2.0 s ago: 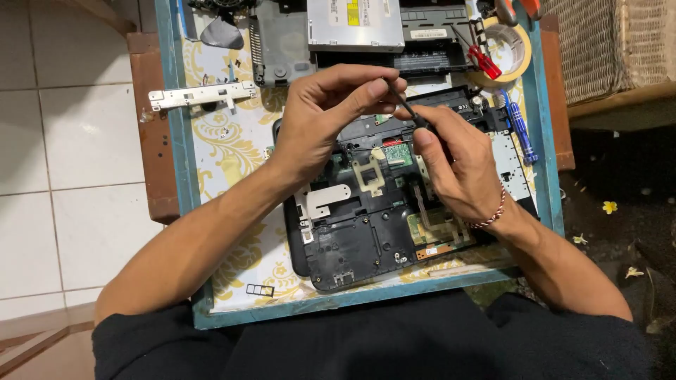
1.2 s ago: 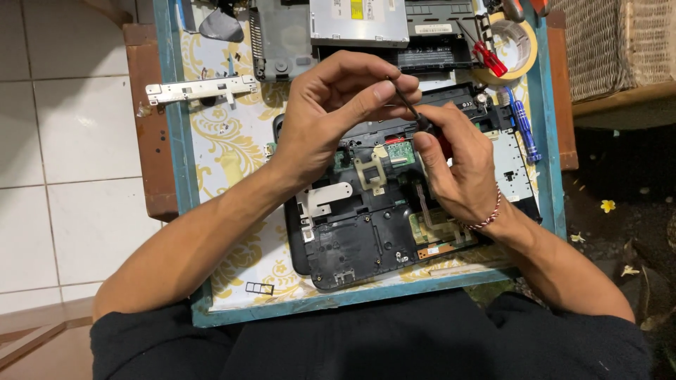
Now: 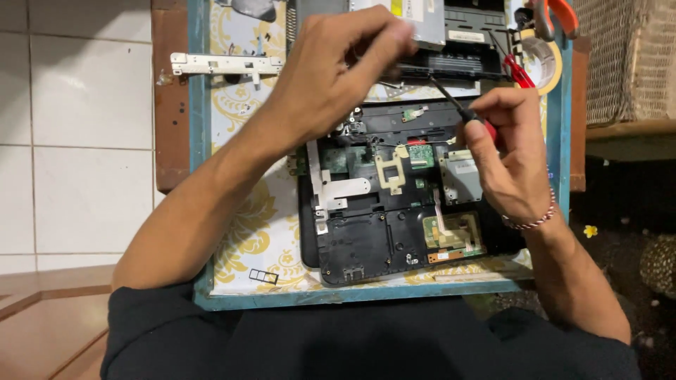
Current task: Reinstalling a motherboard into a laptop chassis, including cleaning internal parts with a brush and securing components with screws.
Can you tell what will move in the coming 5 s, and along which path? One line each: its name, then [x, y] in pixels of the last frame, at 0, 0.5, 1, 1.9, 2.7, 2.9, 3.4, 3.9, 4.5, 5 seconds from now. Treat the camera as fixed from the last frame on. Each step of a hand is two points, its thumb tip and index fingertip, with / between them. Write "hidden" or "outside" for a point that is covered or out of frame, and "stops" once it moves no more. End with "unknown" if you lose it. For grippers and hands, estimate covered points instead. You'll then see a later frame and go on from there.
screwdriver with red and black handle: [466, 114] [403, 119] [375, 114] [369, 115] [363, 124] [348, 127] [343, 132] [355, 128] [400, 95] [474, 82]
left hand: [409, 28]/[412, 58] [300, 102]/[314, 117] [306, 109]/[319, 118] [303, 116]/[311, 115] [302, 115]/[311, 117] [308, 115]/[317, 113] [307, 112]/[312, 113] [309, 120]/[312, 122] [339, 124]/[339, 94] [425, 100]/[430, 86]
right hand: [472, 123]/[480, 109] [404, 123]/[408, 110] [379, 117]/[380, 103] [374, 117]/[377, 104] [353, 135]/[360, 117] [340, 134]/[339, 120] [349, 133]/[342, 130] [371, 127]/[363, 125] [403, 99]/[400, 95] [436, 88]/[437, 97]

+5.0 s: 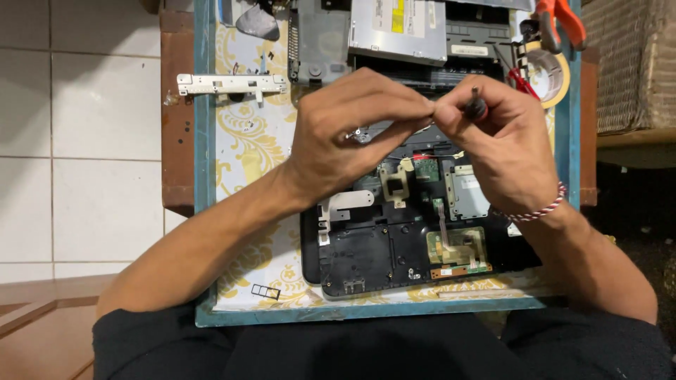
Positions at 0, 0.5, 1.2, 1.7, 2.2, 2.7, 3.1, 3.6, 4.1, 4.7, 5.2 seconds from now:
screwdriver with red and black handle: [476, 106] [474, 73] [466, 83] [466, 80] [463, 76] [458, 84] [427, 121] [386, 129] [368, 124] [358, 123] hidden
left hand: [426, 124]/[429, 112] [404, 82]/[405, 67] [391, 75]/[373, 58] [391, 72]/[374, 54] [392, 74]/[382, 58] [414, 114]/[399, 22] [353, 113]/[350, 110] [331, 132]/[322, 138] [319, 128]/[319, 128] [320, 126]/[319, 129] [316, 126]/[308, 130]
right hand: [437, 111]/[439, 119] [490, 89]/[456, 74] [480, 86]/[481, 70] [482, 87]/[488, 68] [480, 77]/[488, 63] [472, 85]/[468, 75] [434, 108]/[430, 114] [390, 127]/[394, 120] [373, 122]/[378, 115] [368, 125]/[365, 112] [339, 111]/[337, 113]

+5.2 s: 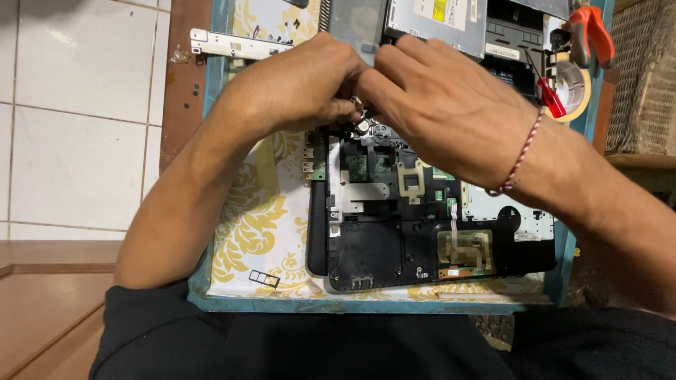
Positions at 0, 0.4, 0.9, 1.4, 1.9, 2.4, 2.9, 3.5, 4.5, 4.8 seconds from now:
left hand: [345, 108]/[337, 111] [335, 103]/[337, 99] [334, 103]/[317, 104] [327, 109]/[376, 112] [342, 110]/[323, 110] [337, 109]/[331, 111] [336, 104]/[322, 97] [330, 108]/[348, 111] [339, 108]/[343, 113] [345, 110]/[350, 119]
right hand: [383, 95]/[380, 97] [371, 97]/[379, 99] [338, 115]/[360, 97] [345, 107]/[362, 70] [346, 116]/[359, 92] [382, 128]/[363, 94] [382, 102]/[365, 96] [342, 90]/[373, 80] [380, 93]/[364, 85] [346, 109]/[364, 84]

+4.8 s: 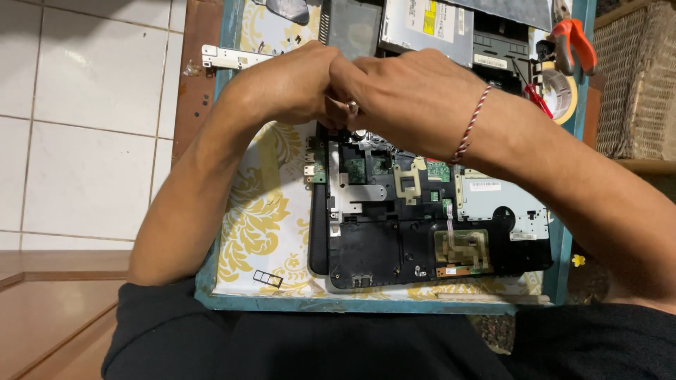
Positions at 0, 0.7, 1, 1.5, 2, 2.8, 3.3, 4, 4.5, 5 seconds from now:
screwdriver with red and black handle: hidden hidden [379, 118] [522, 160] [536, 219] [569, 267] [555, 250] [543, 245] [543, 241] [639, 227]
left hand: [342, 117]/[347, 125] [347, 123]/[352, 121] [353, 127]/[348, 118] [326, 81]/[318, 86] [255, 114]/[264, 105] [294, 100]/[284, 104] [450, 189]/[434, 194] [273, 113]/[270, 113] [267, 127]/[268, 121] [420, 129]/[414, 104]
right hand: [342, 115]/[358, 92] [369, 107]/[357, 102] [395, 118]/[398, 106] [520, 166]/[528, 150] [538, 222]/[544, 213] [562, 265]/[574, 260] [569, 262]/[544, 247] [556, 253]/[536, 245] [551, 246]/[539, 240] [639, 232]/[640, 227]

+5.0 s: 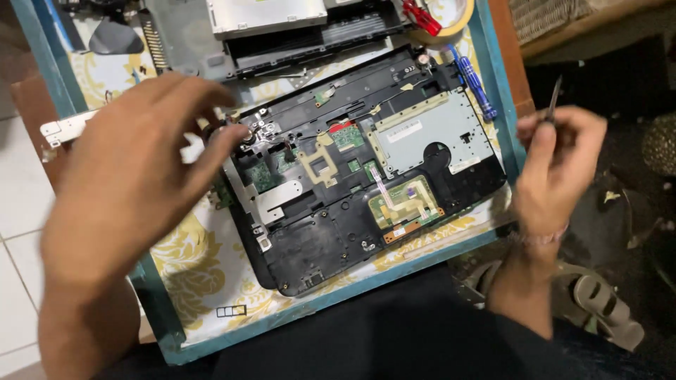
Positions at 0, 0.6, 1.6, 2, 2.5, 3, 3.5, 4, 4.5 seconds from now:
screwdriver with red and black handle: [549, 118] [479, 100] [588, 191] [470, 246] [503, 243] [513, 242] [496, 190] [497, 207] [523, 192]
black laptop chassis: [357, 166] [357, 166] [338, 171] [339, 170] [337, 171] [337, 171] [338, 164] [335, 164] [340, 161]
blue toothbrush: hidden hidden [571, 156] [451, 224] [479, 219] [482, 218] [484, 173] [486, 186] [530, 157]
left hand: [250, 132]/[238, 105] [372, 231]/[359, 222] [389, 240]/[388, 202] [393, 242]/[394, 192] [385, 248]/[390, 187] [381, 221]/[388, 204] [365, 249]/[377, 210] [367, 248]/[372, 213] [362, 228]/[382, 195]
right hand: [549, 124]/[551, 118] [466, 100]/[472, 98] [559, 161]/[573, 154] [458, 252]/[465, 227] [482, 237]/[485, 228] [487, 234]/[488, 224] [467, 184]/[484, 179] [467, 199]/[487, 204] [504, 171]/[506, 198]

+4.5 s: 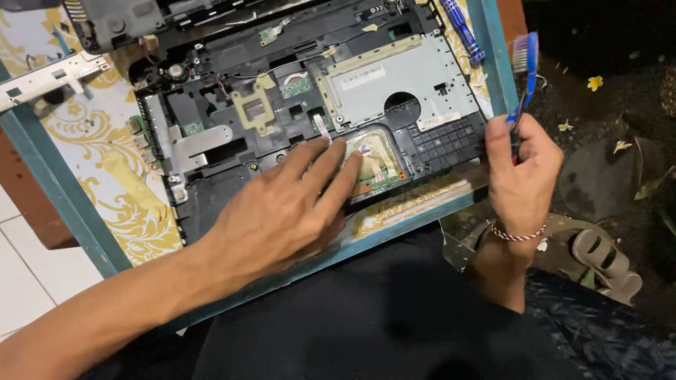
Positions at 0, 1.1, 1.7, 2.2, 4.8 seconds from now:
black laptop chassis: [308, 118] [321, 79] [321, 75] [321, 78] [303, 121]
green motherboard: [295, 87] [413, 160] [416, 154] [410, 155] outside
blue toothbrush: [524, 100] [432, 186] [415, 181] [409, 173] outside
left hand: [333, 193]/[351, 154] [323, 169]/[347, 85] [333, 174]/[344, 76] [330, 179]/[344, 84] [348, 200]/[349, 167]
right hand: [494, 119]/[496, 151] [366, 194]/[445, 150] [397, 179]/[461, 183] [382, 171]/[452, 143] outside/[629, 3]

